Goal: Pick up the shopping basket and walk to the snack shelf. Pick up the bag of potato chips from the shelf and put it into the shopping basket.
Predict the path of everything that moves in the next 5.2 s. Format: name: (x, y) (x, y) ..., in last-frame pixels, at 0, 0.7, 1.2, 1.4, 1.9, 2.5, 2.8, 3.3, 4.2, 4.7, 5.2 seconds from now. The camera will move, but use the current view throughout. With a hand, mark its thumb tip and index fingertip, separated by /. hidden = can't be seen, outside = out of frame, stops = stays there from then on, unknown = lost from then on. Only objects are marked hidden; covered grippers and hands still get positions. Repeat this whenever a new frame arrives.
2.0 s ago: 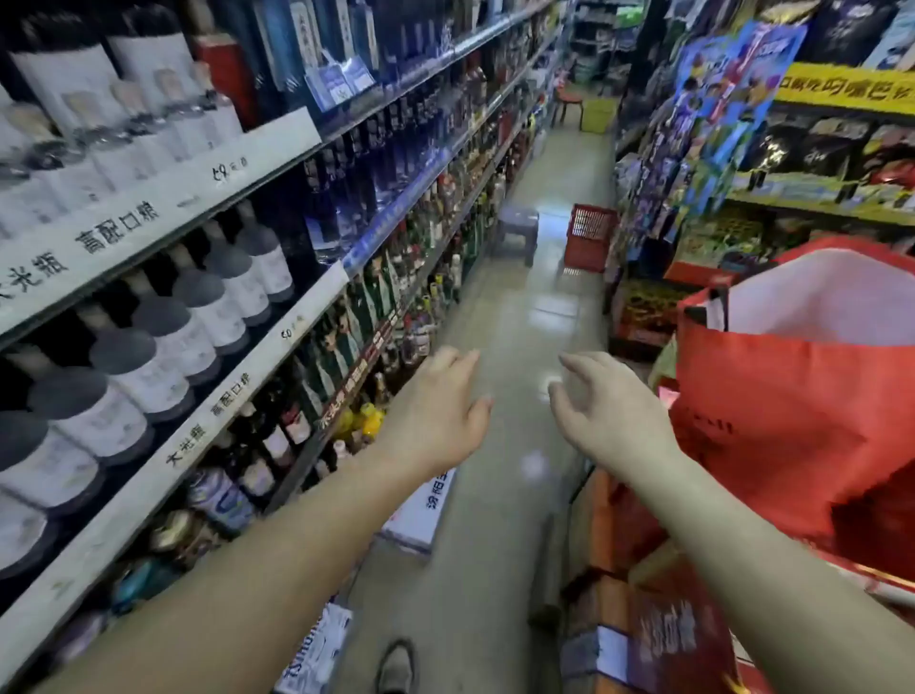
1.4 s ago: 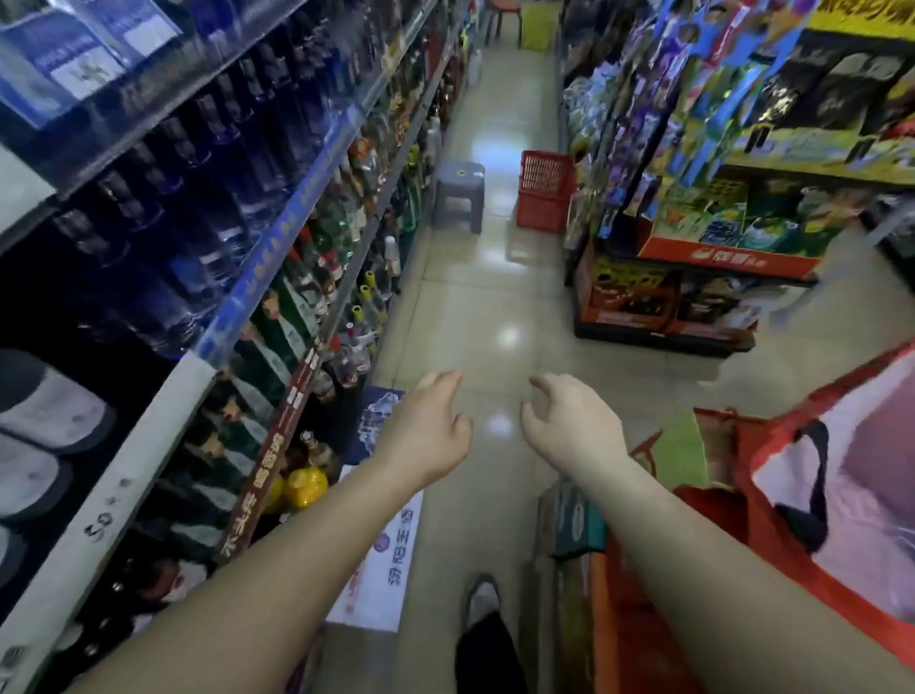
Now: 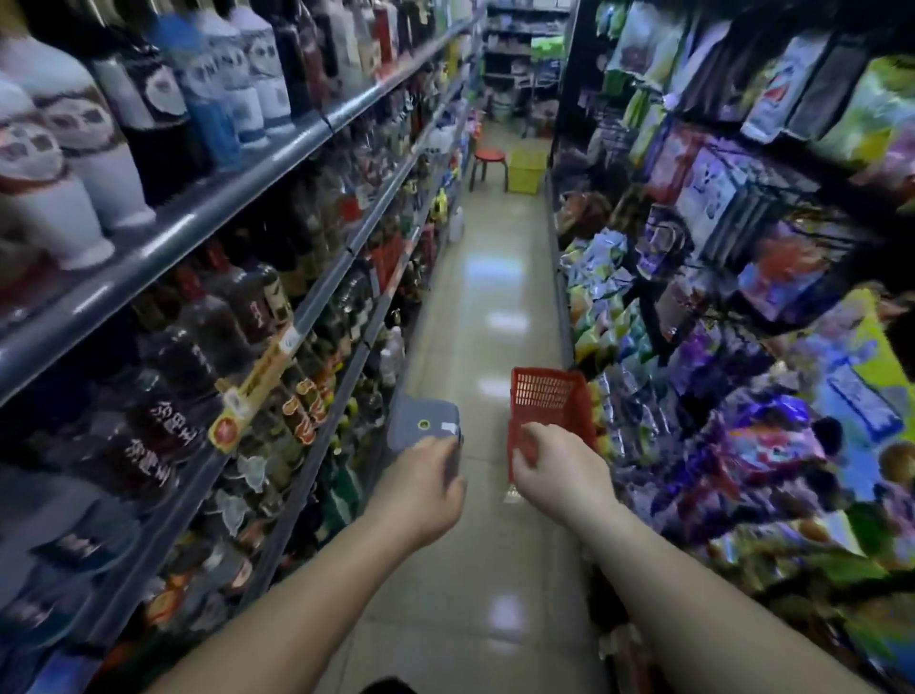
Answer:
silver and yellow potato chip bag: hidden hidden (599, 370) (599, 370) (599, 370) (599, 370) (599, 370) (601, 381) (601, 381) (602, 365) (599, 346)
left hand: (460, 478)/(452, 452) (565, 292)/(569, 287) (606, 254)/(611, 247) (609, 251)/(618, 248) (604, 313)/(614, 314) (591, 354)/(602, 356) (594, 362)/(604, 361) (597, 373)/(601, 366) (604, 373)/(603, 368) (606, 357)/(602, 356) (598, 329)/(598, 328)
right hand: (516, 452)/(521, 445) (600, 290)/(610, 287) (636, 262)/(641, 268) (637, 258)/(642, 267) (621, 313)/(630, 318) (599, 354)/(603, 358) (600, 358)/(614, 359) (609, 380)/(621, 380) (605, 374)/(617, 373) (606, 368)/(616, 367) (594, 346)/(597, 351)

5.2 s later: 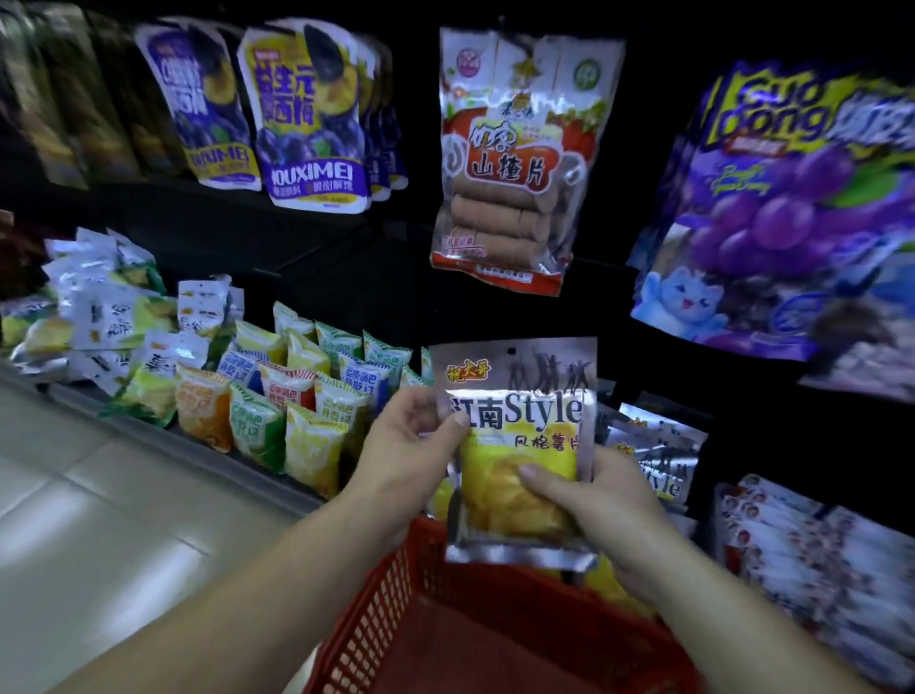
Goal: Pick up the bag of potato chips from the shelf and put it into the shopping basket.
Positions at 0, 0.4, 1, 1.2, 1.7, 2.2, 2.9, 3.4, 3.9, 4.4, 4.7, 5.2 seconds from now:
silver and yellow potato chip bag: (518, 451) (549, 472) (549, 509) (552, 522) (565, 530) (539, 489) (554, 455) (590, 461) (516, 446) (451, 481) (451, 495) (455, 514)
silver and yellow potato chip bag: (462, 428) (462, 428) (462, 428) (462, 428) (462, 428) (462, 428) (462, 428) (462, 428) (462, 428) (462, 428) (462, 428) (448, 453)
left hand: (465, 415)/(451, 411) (581, 520)/(561, 455) (521, 486)/(517, 463) (520, 488)/(496, 446) (511, 476)/(501, 414) (525, 474)/(505, 443) (532, 509)/(512, 456) (588, 537)/(574, 486) (471, 454)/(463, 443) (410, 530)/(421, 508) (400, 512)/(400, 494) (417, 487)/(431, 493)
right hand: (522, 468)/(527, 465) (567, 482)/(551, 448) (570, 491)/(590, 443) (585, 493)/(616, 420) (582, 512)/(584, 441) (584, 518)/(603, 423) (594, 508)/(615, 422) (613, 479)/(612, 476) (526, 444)/(557, 449) (465, 468)/(475, 462) (471, 480)/(476, 483) (474, 454)/(480, 424)

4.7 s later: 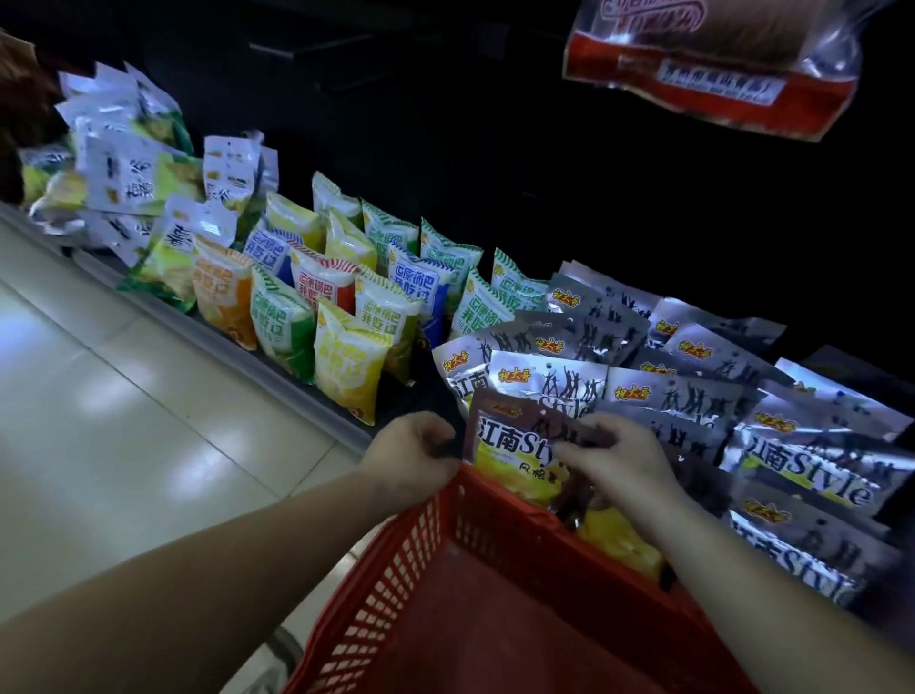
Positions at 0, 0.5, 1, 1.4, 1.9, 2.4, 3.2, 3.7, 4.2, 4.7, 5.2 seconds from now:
silver and yellow potato chip bag: (522, 451) (527, 478) (529, 464) (546, 460) (530, 499) (516, 508) hidden hidden hidden hidden hidden
silver and yellow potato chip bag: (546, 384) (534, 406) (550, 408) (552, 393) (559, 405) (558, 430) (604, 452) (774, 665) (826, 650) (771, 598) (836, 680)
left hand: (450, 461)/(453, 437) (478, 435)/(495, 444) (477, 423)/(499, 432) (488, 403)/(504, 417) (475, 482)/(490, 484) (437, 499)/(487, 496) (562, 448)/(533, 428) (769, 624)/(600, 396) (767, 634)/(638, 432) (683, 543)/(612, 494) (780, 542)/(800, 454)
right hand: (556, 437)/(563, 442) (558, 400)/(570, 359) (571, 390)/(572, 390) (579, 375)/(590, 380) (582, 397)/(593, 403) (588, 406)/(592, 411) (679, 392)/(715, 315) (798, 576)/outside (833, 589)/outside (823, 603)/outside (855, 554)/outside

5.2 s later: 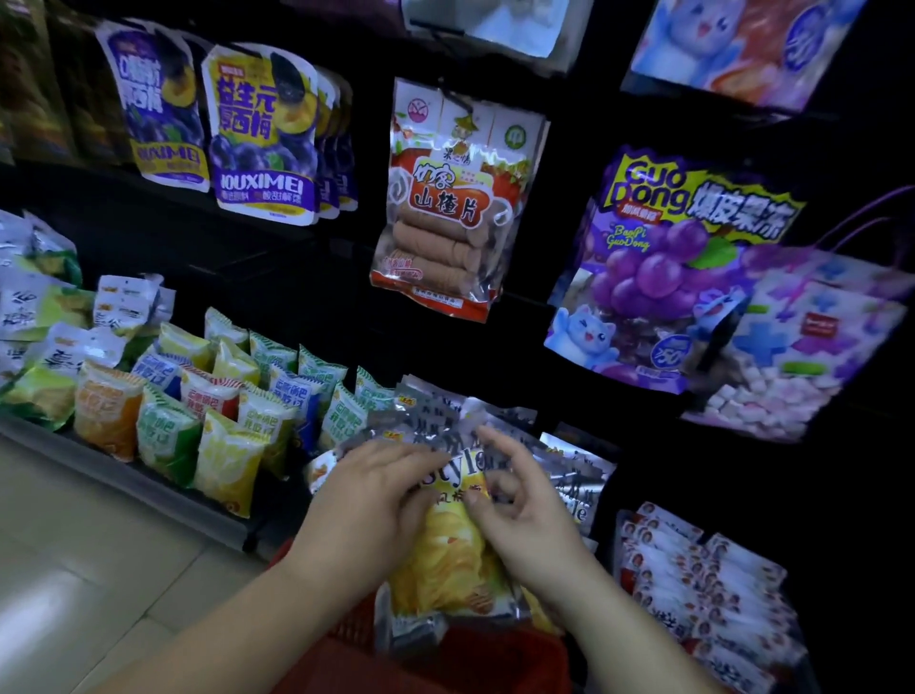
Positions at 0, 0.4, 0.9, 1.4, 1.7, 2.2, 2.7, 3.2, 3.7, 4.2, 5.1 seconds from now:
silver and yellow potato chip bag: hidden hidden hidden hidden hidden hidden hidden hidden (358, 508) (370, 495) (364, 533)
silver and yellow potato chip bag: (446, 537) (463, 496) (457, 476) (447, 434) (464, 449) (456, 435) (449, 450) (425, 454) (473, 471) (424, 414) (368, 481)
left hand: (431, 488)/(444, 455) (440, 470)/(406, 396) (437, 469)/(402, 437) (455, 508)/(455, 468) (432, 487)/(417, 434) (439, 518)/(408, 408) (443, 547)/(421, 417) (399, 480)/(386, 409) (472, 610)/(475, 584) (365, 469)/(363, 426) (362, 485)/(352, 514)
right hand: (463, 492)/(475, 429) (491, 468)/(520, 412) (478, 494)/(521, 408) (445, 502)/(454, 438) (489, 471)/(492, 449) (457, 513)/(500, 423) (462, 513)/(469, 447) (441, 549)/(451, 464) (476, 473)/(489, 480) (426, 413)/(433, 428) (374, 497)/(378, 500)

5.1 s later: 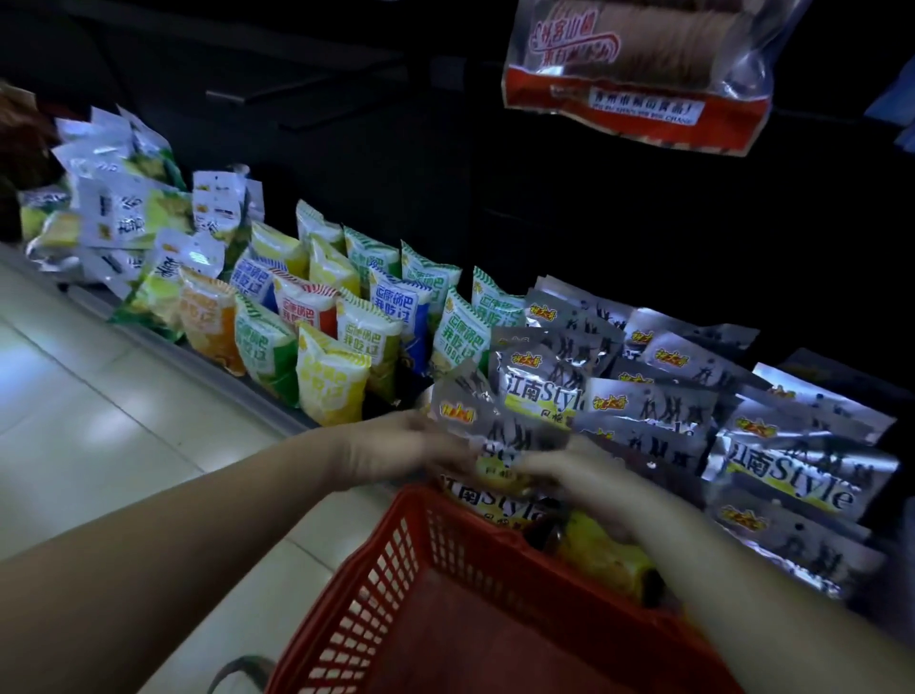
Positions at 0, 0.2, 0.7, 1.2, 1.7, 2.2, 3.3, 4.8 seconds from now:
red plastic shopping basket: (486, 622) (486, 622) (486, 622) (486, 622) (486, 622) (486, 622) (486, 622) outside
silver and yellow potato chip bag: (489, 505) (485, 515) (485, 515) (485, 515) (485, 515) (481, 512) (464, 506) (464, 506)
silver and yellow potato chip bag: (493, 436) (477, 456) (489, 490) (474, 481) (476, 478) (483, 479) hidden hidden
silver and yellow potato chip bag: (432, 433) (432, 433) (432, 433) (438, 422) (442, 416) (449, 393) (800, 583) (486, 651)
silver and yellow potato chip bag: (543, 384) (543, 384) (523, 377) (536, 388) stops
left hand: (486, 447)/(472, 482) (466, 402)/(440, 405) (494, 456)/(461, 484) (459, 466)/(452, 481) (464, 470)/(459, 477) (458, 512)/(472, 486) (552, 428)/(531, 367) (499, 680)/(501, 652)
right hand: (502, 458)/(507, 460) (495, 430)/(484, 436) (501, 396)/(502, 408) (446, 393)/(450, 376) (454, 387)/(470, 372) (501, 368)/(507, 361) (752, 341)/(758, 398) (579, 653)/(573, 615)

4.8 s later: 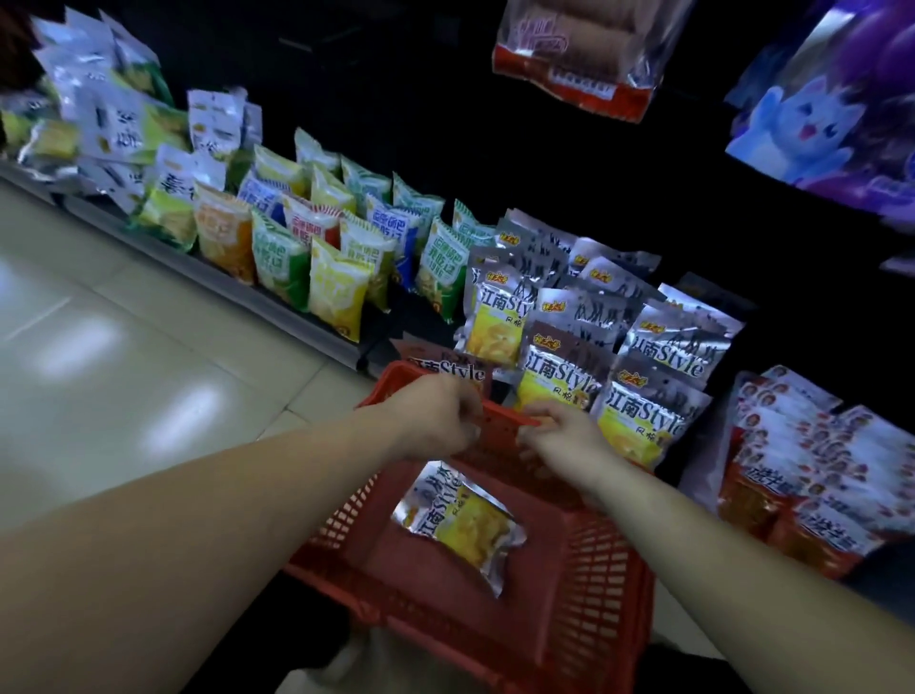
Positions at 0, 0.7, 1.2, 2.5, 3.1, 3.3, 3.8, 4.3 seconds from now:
red plastic shopping basket: (479, 537) (470, 496) stops
silver and yellow potato chip bag: (497, 315) (496, 313) (494, 291) (567, 402) (569, 422) (579, 373) (578, 328) (586, 308)
left hand: (475, 429)/(476, 421) (451, 290)/(463, 287) (452, 284)/(446, 261) (547, 296)/(576, 225) (540, 319)/(539, 219) (541, 308)/(505, 279) (540, 305)/(501, 256) (554, 353)/(529, 269)
right hand: (521, 430)/(519, 414) (511, 283)/(514, 266) (513, 261)/(507, 260) (573, 370)/(607, 265) (579, 366)/(592, 310) (612, 335)/(644, 279) (592, 352)/(641, 270) (604, 353)/(651, 266)

